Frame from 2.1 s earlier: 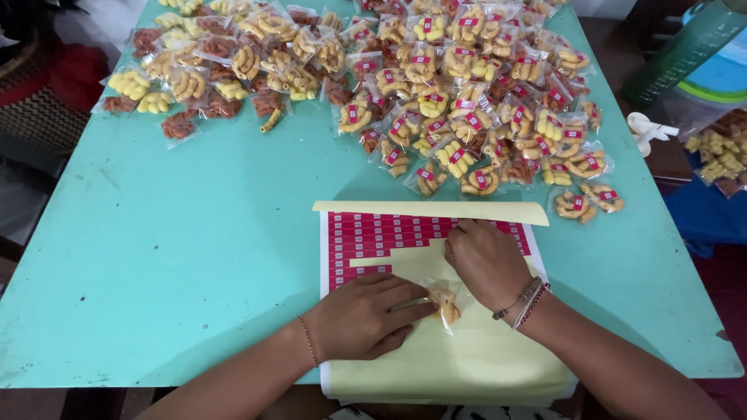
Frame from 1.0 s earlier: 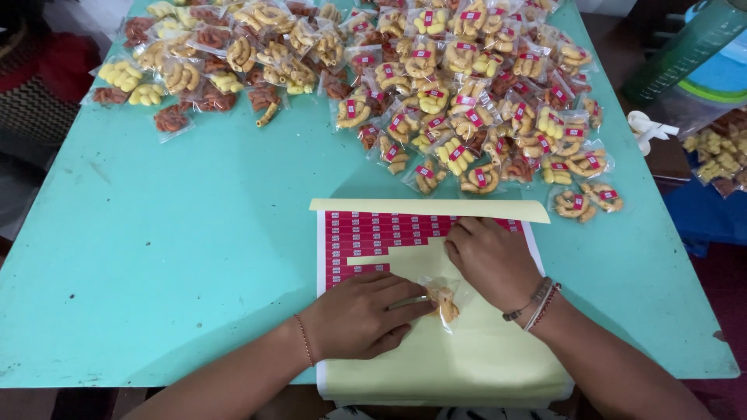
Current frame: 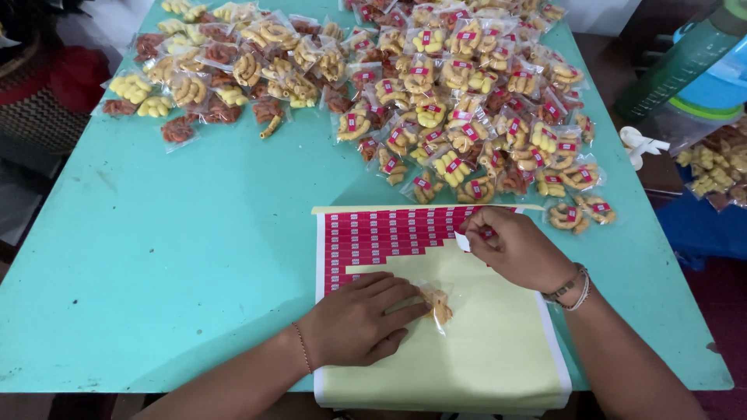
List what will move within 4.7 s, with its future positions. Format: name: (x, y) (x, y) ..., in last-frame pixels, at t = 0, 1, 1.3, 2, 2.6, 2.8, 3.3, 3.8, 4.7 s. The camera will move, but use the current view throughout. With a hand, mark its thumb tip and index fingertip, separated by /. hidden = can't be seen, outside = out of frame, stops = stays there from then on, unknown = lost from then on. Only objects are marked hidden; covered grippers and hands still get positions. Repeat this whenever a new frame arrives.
clear packet of curled tan snacks: (439, 307) (429, 319) (429, 319) (429, 319) (429, 319) (429, 319) (429, 319) (429, 319) (419, 327)
small red label sticker: (462, 241) (418, 291) (425, 291) (440, 295) (435, 301) (435, 303) hidden hidden (425, 316)
small red label sticker: hidden (410, 291) (410, 293) (401, 294) (396, 304) (396, 307) (396, 307) hidden hidden
left hand: (406, 326)/(425, 307) (403, 295)/(405, 286) (405, 295)/(407, 293) (398, 291)/(396, 296) (390, 306)/(392, 301) (384, 313)/(390, 305) (382, 312)/(392, 305) (418, 344)/(411, 301) (419, 335)/(410, 313)
right hand: (470, 240)/(474, 241) (426, 283)/(427, 287) (433, 278)/(433, 282) (446, 293)/(452, 294) (439, 308)/(443, 302) (438, 308)/(443, 304) (438, 307)/(443, 302) (435, 308)/(440, 309) (432, 318)/(436, 315)

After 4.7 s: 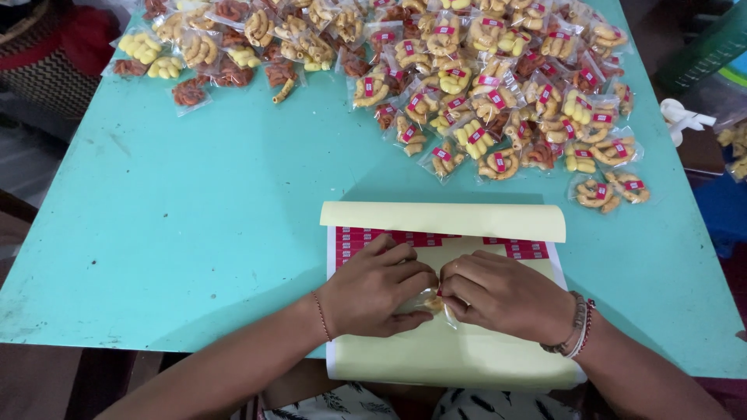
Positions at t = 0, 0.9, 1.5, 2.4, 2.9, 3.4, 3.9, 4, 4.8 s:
clear packet of curled tan snacks: (433, 302) (429, 301) (431, 300) (439, 290) (439, 291) (439, 292) (439, 293) (437, 291) (434, 283)
small red label sticker: (439, 292) (437, 293) (440, 290) (442, 274) (442, 271) (447, 269) (460, 247) (458, 249) (436, 270)
left hand: (432, 310)/(424, 288) (436, 310)/(422, 287) (437, 310)/(423, 284) (431, 289)/(425, 283) (428, 286)/(427, 287) (429, 290)/(429, 290) (428, 289)/(423, 296) (426, 284)/(423, 291) (425, 279)/(425, 279)
right hand: (446, 294)/(450, 291) (441, 295)/(447, 293) (444, 298)/(446, 289) (445, 272)/(450, 271) (448, 269)/(452, 268) (453, 263)/(457, 261) (469, 245)/(467, 249) (467, 246)/(466, 248) (445, 275)/(448, 274)

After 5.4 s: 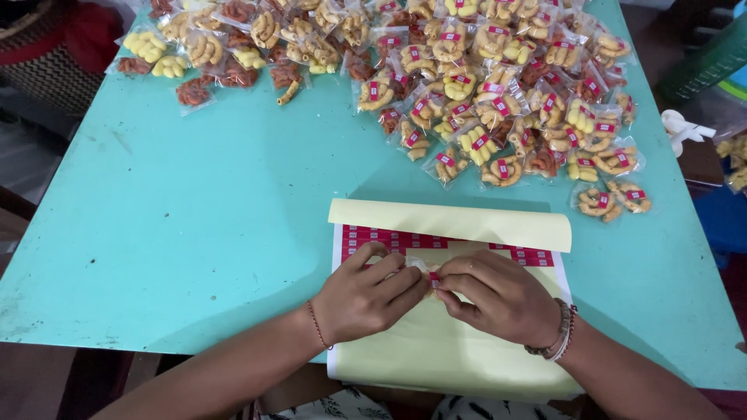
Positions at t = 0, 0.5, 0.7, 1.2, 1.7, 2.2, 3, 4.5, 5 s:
small red label sticker: (434, 278) (443, 272) (454, 255) (441, 268) (437, 277) (435, 281) (431, 279) hidden hidden
left hand: (423, 274)/(421, 278) (423, 278)/(430, 280) (422, 280)/(425, 287) (422, 277)/(429, 282) (424, 279)/(428, 281) (421, 278)/(424, 282) (410, 278)/(421, 277) (391, 290)/(416, 256) (427, 292)/(430, 267)
right hand: (438, 290)/(442, 285) (451, 270)/(450, 267) (464, 259)/(464, 255) (448, 277)/(449, 272) (441, 284)/(447, 279) (438, 289)/(443, 285) (439, 306)/(436, 284) (437, 295)/(440, 270) (436, 289)/(436, 273)

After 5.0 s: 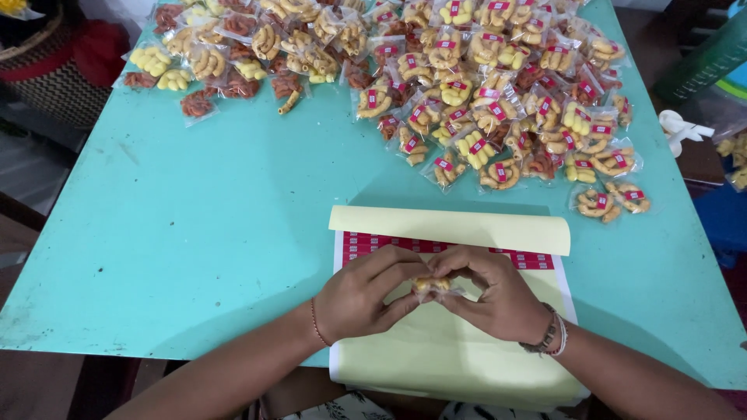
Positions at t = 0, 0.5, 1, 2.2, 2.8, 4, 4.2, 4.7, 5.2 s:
clear packet of curled tan snacks: (433, 286) (434, 279) (431, 270) (466, 231) (590, 98) (583, 176) stops
small red label sticker: hidden hidden (429, 281) (467, 235) (591, 89) (588, 174) stops
left hand: (426, 296)/(428, 271) (421, 287)/(427, 269) (418, 288)/(426, 261) (341, 204)/(346, 190) (274, 166)/(271, 136) (274, 159)/(281, 153) (278, 162)/(273, 145) (282, 164)/(276, 146) (285, 165)/(280, 148)
right hand: (435, 293)/(435, 277) (437, 284)/(428, 268) (444, 281)/(432, 261) (482, 242)/(480, 224) (600, 90)/(608, 88) (413, 300)/(418, 284) (415, 300)/(416, 283) (420, 293)/(421, 284) (432, 275)/(431, 272)

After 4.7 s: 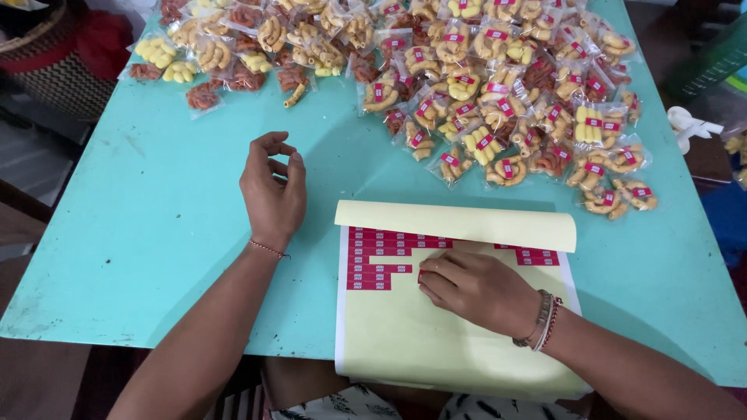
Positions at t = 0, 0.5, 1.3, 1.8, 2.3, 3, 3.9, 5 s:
clear packet of tan snack sticks: hidden hidden hidden hidden (303, 29) (399, 143) (437, 274) (441, 275)
small red label sticker: (420, 276) (425, 269) (437, 264) (442, 267) (441, 270) (476, 231) (459, 250) (454, 265)
left hand: (288, 156)/(283, 138) (292, 158)/(287, 140) (299, 118)/(291, 106) (278, 60)/(284, 75) (307, 64)/(317, 59) (376, 158)/(391, 133) (432, 289)/(449, 283) (437, 297)/(437, 286)
right hand: (425, 287)/(427, 278) (438, 269)/(437, 266) (451, 263)/(449, 263) (451, 270)/(449, 261) (449, 270)/(449, 267) (493, 231)/(489, 230) (472, 255)/(474, 250) (461, 272)/(467, 274)

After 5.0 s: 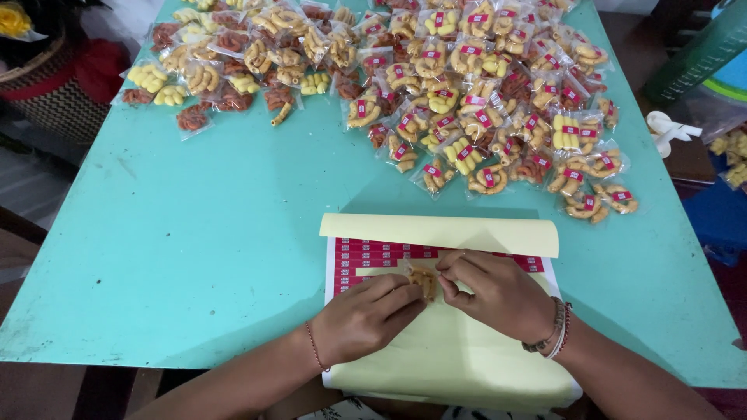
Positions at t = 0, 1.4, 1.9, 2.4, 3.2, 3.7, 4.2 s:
small red label sticker: (437, 272) (432, 281) (430, 280) (426, 285) stops
left hand: (420, 305)/(418, 293) (421, 305)/(420, 299) (419, 306)/(422, 300) (421, 305)/(421, 297) (420, 305)/(422, 296) (410, 300)/(409, 300) (399, 289)/(408, 287)
right hand: (445, 279)/(449, 280) (439, 286)/(444, 291) (438, 289)/(446, 293) (430, 290)/(439, 290) (429, 296)/(428, 289) (440, 283)/(437, 266) (436, 287)/(424, 261)

